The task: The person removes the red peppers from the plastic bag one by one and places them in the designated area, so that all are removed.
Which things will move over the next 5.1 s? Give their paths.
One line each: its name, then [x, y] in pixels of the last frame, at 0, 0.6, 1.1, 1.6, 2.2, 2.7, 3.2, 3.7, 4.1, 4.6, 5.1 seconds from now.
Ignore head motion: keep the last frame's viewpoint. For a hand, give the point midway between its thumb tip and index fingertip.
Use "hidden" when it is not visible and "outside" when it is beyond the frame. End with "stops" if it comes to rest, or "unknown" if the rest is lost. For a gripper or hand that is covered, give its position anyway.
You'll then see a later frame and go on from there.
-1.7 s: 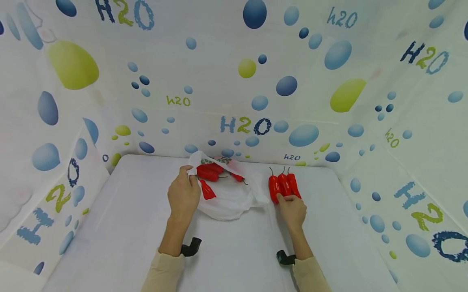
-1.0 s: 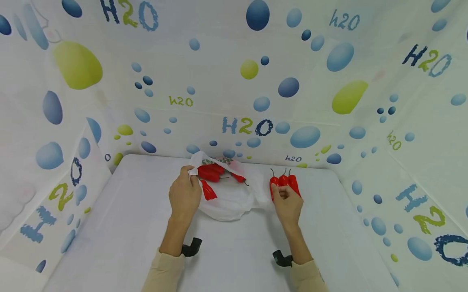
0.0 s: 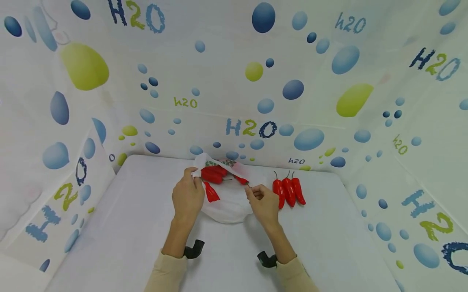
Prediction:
red pepper: [211, 192] [211, 192] [212, 193] [213, 194] [213, 194] [215, 194] [218, 191] [227, 189] [234, 189] [250, 185] [264, 186]
right hand: [242, 191] [218, 197] [213, 202] [213, 203] [213, 205] [215, 205] [219, 202] [227, 201] [235, 201] [250, 198] [262, 199]

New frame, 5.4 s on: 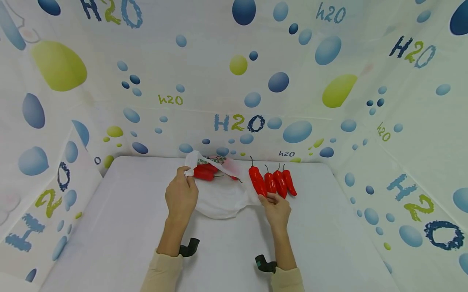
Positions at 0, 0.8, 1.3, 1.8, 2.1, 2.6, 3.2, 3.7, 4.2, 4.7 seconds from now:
right hand: [257, 194] [262, 200] [262, 200] [262, 200] [261, 202] [266, 195] [244, 188] [228, 190] [227, 182] [230, 179]

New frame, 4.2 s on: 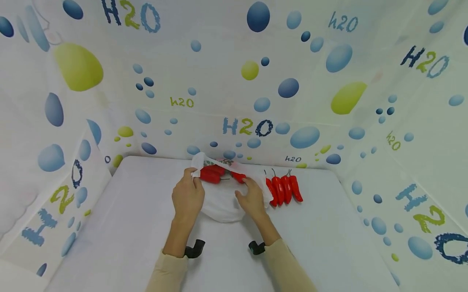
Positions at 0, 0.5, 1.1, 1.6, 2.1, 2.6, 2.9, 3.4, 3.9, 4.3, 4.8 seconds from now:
red pepper: [238, 177] [238, 177] [240, 177] [239, 178] [240, 181] [242, 183] [245, 184] [252, 184] [261, 188] [272, 191] [284, 196]
right hand: [234, 185] [237, 182] [237, 179] [236, 182] [239, 186] [240, 190] [243, 192] [251, 193] [261, 197] [273, 201] [285, 205]

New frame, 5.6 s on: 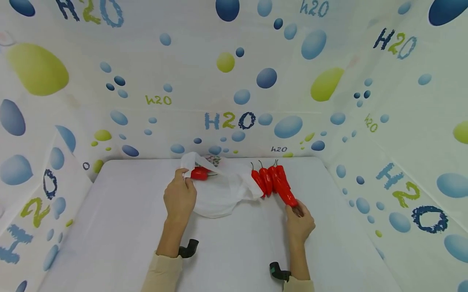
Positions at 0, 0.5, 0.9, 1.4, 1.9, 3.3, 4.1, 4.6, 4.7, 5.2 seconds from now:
right hand: [288, 202] [291, 205] [291, 206] [290, 209] [287, 203] [223, 183] [206, 177] [196, 175] stops

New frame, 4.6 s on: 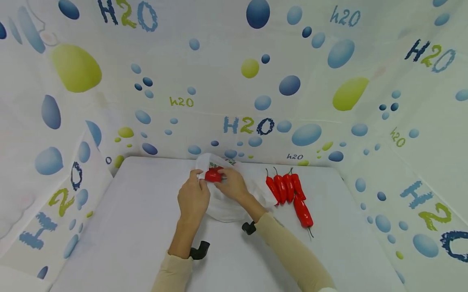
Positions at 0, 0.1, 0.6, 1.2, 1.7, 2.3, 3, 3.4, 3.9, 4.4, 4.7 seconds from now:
red pepper: [213, 176] [213, 176] [212, 176] [212, 176] [213, 175] [216, 176] [221, 176] [224, 178] [230, 181] [236, 186] [244, 188]
right hand: [211, 177] [210, 177] [208, 176] [210, 178] [211, 176] [215, 179] [221, 181] [225, 183] [231, 188] [236, 194] [243, 196]

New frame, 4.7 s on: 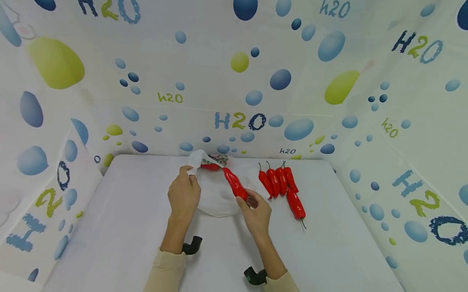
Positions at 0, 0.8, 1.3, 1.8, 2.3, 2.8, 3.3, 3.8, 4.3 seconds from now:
red pepper: [235, 185] [255, 193] [271, 200] [282, 205] [290, 209] stops
right hand: [235, 193] [254, 202] [269, 207] [280, 212] [288, 216] stops

